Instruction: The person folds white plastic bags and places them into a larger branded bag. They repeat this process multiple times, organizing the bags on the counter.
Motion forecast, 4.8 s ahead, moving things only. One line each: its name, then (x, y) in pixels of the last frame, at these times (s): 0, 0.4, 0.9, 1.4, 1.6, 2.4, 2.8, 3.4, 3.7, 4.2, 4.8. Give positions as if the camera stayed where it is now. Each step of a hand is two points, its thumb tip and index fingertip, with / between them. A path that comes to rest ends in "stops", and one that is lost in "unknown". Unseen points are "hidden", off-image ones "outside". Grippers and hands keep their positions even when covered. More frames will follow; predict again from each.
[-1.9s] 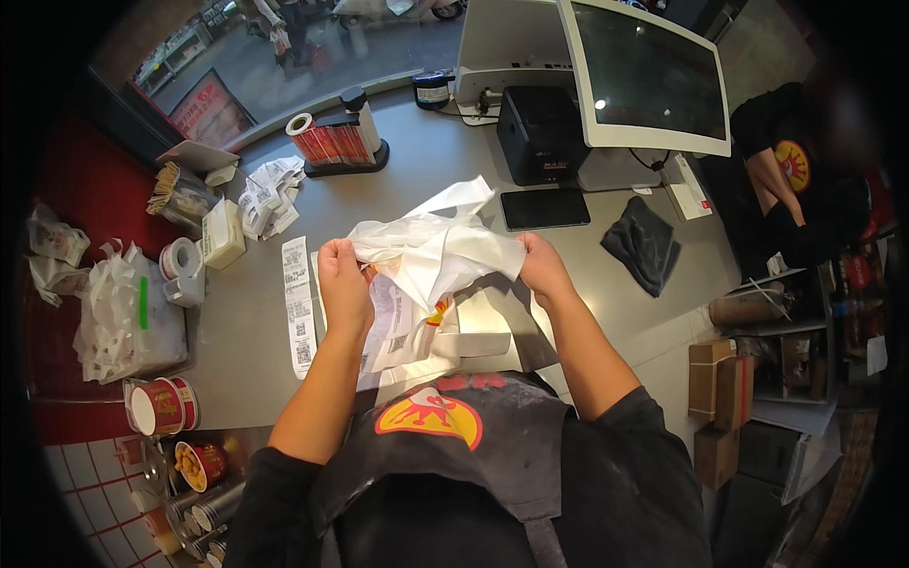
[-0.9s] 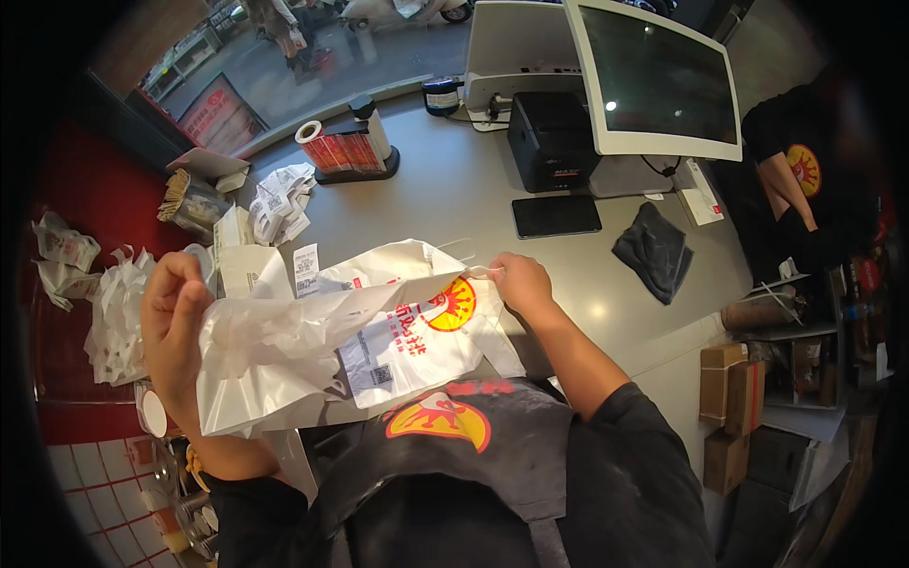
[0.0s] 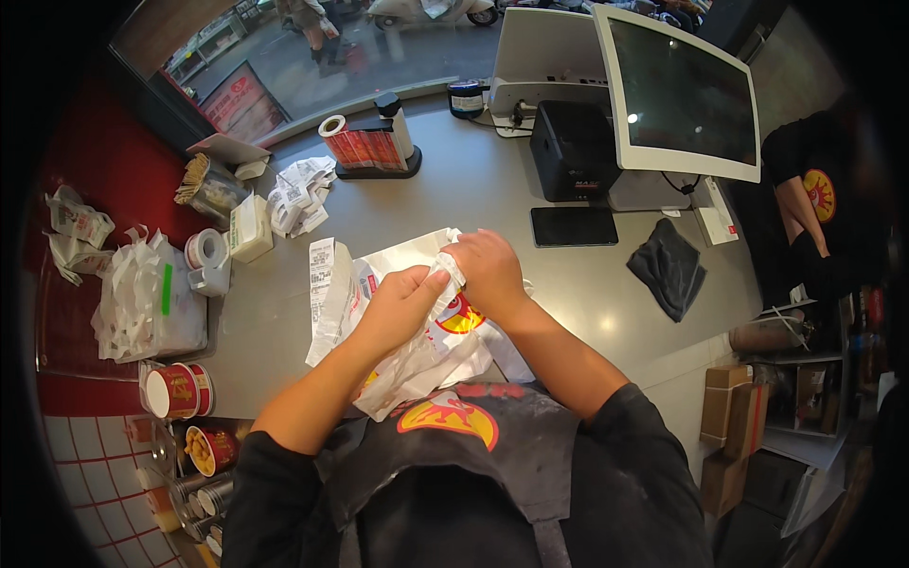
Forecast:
white branded plastic bag: (412, 348) (396, 361) (352, 369) (319, 316) (289, 329) stops
white branded plastic bag: (469, 324) (443, 334) (459, 299) (466, 301) (466, 301) (445, 282) (432, 282) (431, 291) (437, 294) (409, 282) (475, 254)
left hand: (442, 276)/(445, 295) (400, 304)/(413, 317) (316, 281)/(341, 290) (297, 157)/(309, 154) (408, 216)/(398, 185) (490, 355)/(524, 336) (504, 371)/(514, 343) (429, 368)/(417, 323) (435, 345)/(422, 325) (495, 304)/(484, 292) (441, 259)/(442, 263)
right hand: (457, 263)/(446, 251) (420, 272)/(421, 270) (513, 218)/(524, 220) (655, 283)/(669, 273) (654, 288)/(665, 285) (509, 265)/(529, 273) (506, 258)/(518, 251) (513, 275)/(522, 278) (497, 281)/(504, 276) (488, 287)/(500, 282) (514, 270)/(534, 268)

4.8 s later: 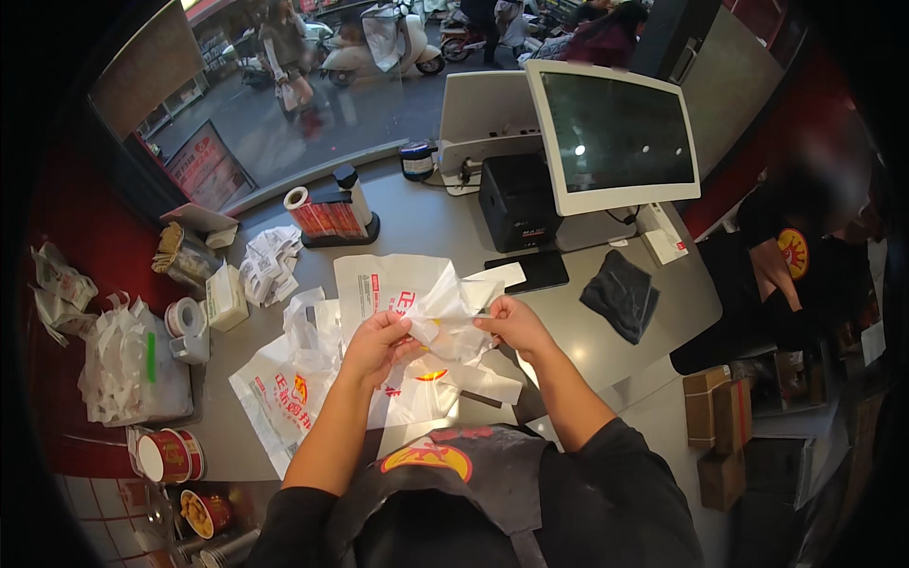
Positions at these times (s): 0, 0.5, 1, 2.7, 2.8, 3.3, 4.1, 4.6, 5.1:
white branded plastic bag: (433, 319) (423, 308) (385, 270) (300, 311) (215, 375) (223, 411) (325, 376) (383, 406) (418, 401)
left hand: (406, 320)/(407, 324) (363, 287)/(359, 288) (306, 222)/(306, 222) (108, 276)/(132, 288) unknown
right hand: (473, 322)/(492, 318) (492, 280)/(476, 282) (428, 366)/(418, 363) (511, 396)/(465, 393) (489, 389)/(464, 386) (393, 369)/(378, 338) (432, 327)/(410, 304) (414, 366)/(405, 386) (437, 315)/(427, 347)

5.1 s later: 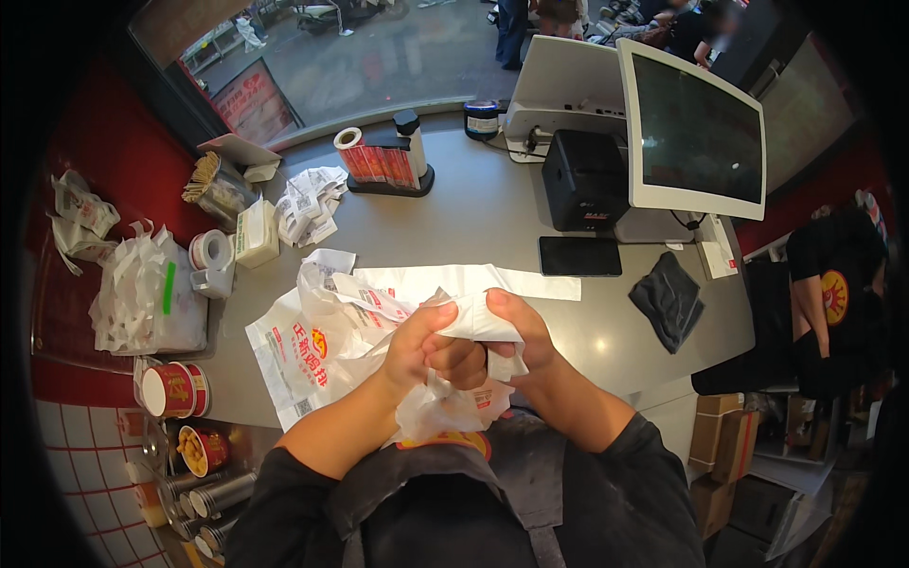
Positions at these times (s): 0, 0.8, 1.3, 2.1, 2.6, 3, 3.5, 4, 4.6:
white branded plastic bag: (454, 383) (428, 328) (279, 315) (240, 323) stops
white branded plastic bag: (440, 281) (440, 281) (440, 281) (440, 281) (458, 322) (445, 317) (413, 310) (412, 313) (406, 303)
left hand: (449, 302)/(419, 350) (297, 272)/(353, 306) (78, 295)/(86, 245) (321, 255)/(299, 225) (425, 327)/(424, 290) (385, 319)/(371, 283) (330, 311)/(334, 291) (470, 383)/(482, 368) (481, 329)/(479, 335)
right hand: (491, 294)/(474, 327) (527, 276)/(499, 285) (569, 248)/(589, 200) (617, 300)/(624, 289) (515, 295)/(497, 272) (635, 255)/(644, 255) (658, 300)/(671, 300) (484, 329)/(495, 335) (480, 338)/(493, 338)

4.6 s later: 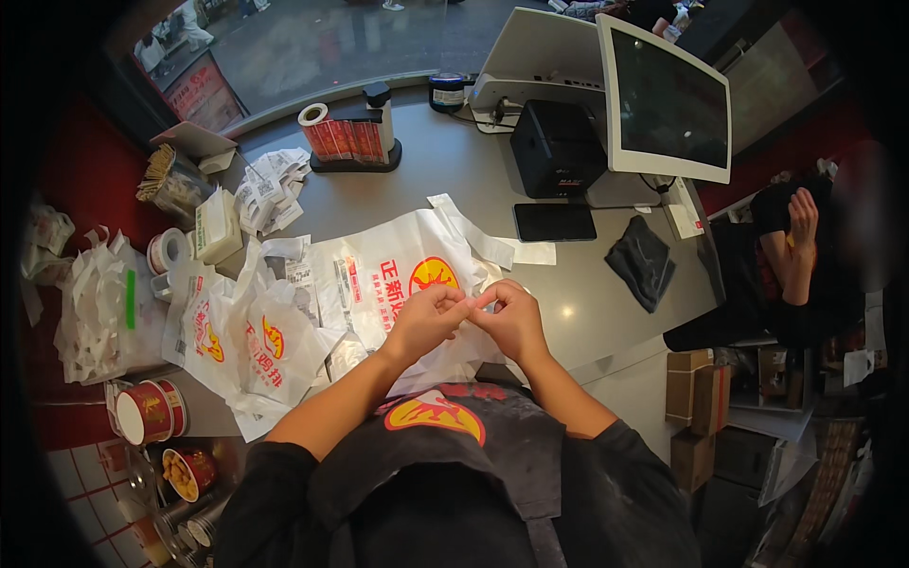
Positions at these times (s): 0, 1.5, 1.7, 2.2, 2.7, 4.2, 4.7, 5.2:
white branded plastic bag: (270, 351) (270, 351) (270, 351) (270, 351) (270, 351) (241, 352) (74, 452) (50, 329)
white branded plastic bag: (405, 277) (425, 175) (308, 162) (152, 250) (207, 308) hidden hidden hidden
left hand: (469, 301)/(466, 307) (339, 203)/(349, 195) (229, 178)/(238, 165) (149, 350)/(148, 306) (205, 352)/(194, 343) (296, 367)/(276, 343) unknown
right hand: (469, 310)/(481, 309) (452, 337)/(434, 321) (475, 348)/(465, 346) (542, 338)/(523, 330) (518, 318)/(499, 295) (341, 342)/(343, 299) (396, 288)/(394, 266) (389, 314)/(390, 287)

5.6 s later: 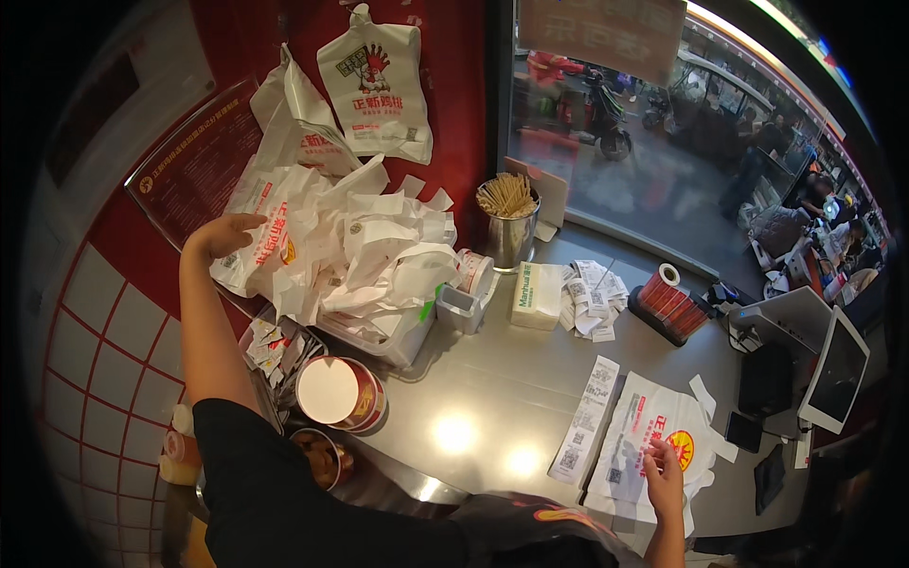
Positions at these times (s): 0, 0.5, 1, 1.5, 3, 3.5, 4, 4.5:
white branded plastic bag: (653, 447) (653, 447) (633, 443) (635, 449) (659, 447) (654, 462) (660, 458) (651, 450)
long paper receipt: (585, 419) (585, 419) (585, 419) (563, 404) (619, 422) stops
left hand: (253, 245)/(269, 216) (334, 234)/(330, 231) (394, 203)/(402, 179) (564, 451)/(562, 423) (681, 473)/(678, 454) (664, 427)/(656, 430) (667, 452)/(662, 429) (649, 413)/(652, 404)
right hand: (645, 461)/(653, 442) (663, 482)/(672, 468) (686, 483)/(694, 482) (694, 471)/(697, 473) (690, 467)/(683, 467) (703, 460)/(701, 468) (705, 455)/(691, 454) (677, 496)/(675, 476)

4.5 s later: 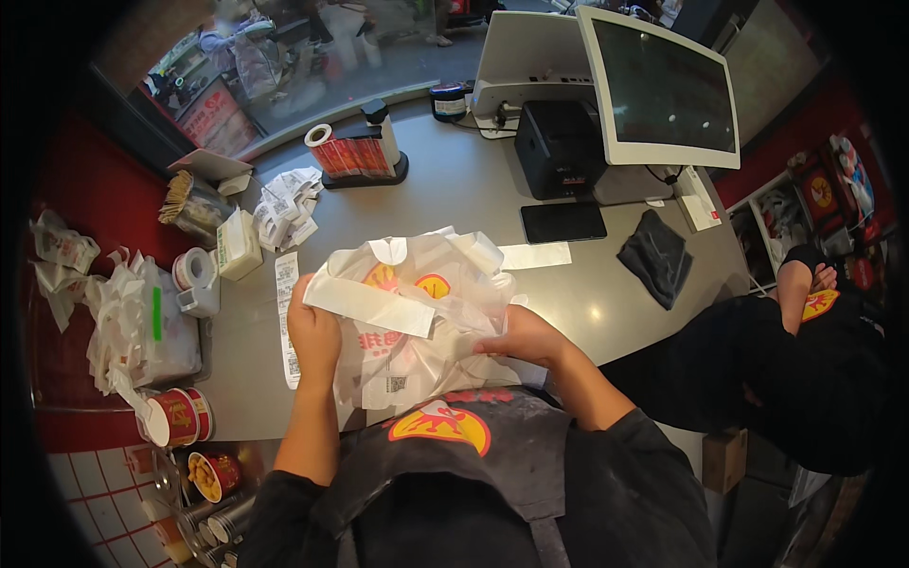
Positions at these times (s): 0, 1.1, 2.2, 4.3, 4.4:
white branded plastic bag: (412, 312) (357, 285) (417, 369) (332, 335) (330, 344)
white branded plastic bag: (504, 260) (504, 260) (471, 340) (474, 282) (477, 275)
left hand: (323, 290)/(328, 277) (303, 249)/(307, 232) (373, 258)/(372, 303) (331, 234)/(331, 213) (363, 249)/(356, 216)
right hand: (478, 349)/(470, 324) (401, 326)/(386, 303) (463, 256)/(488, 294) (595, 172)/(573, 178) (595, 166)/(569, 172)

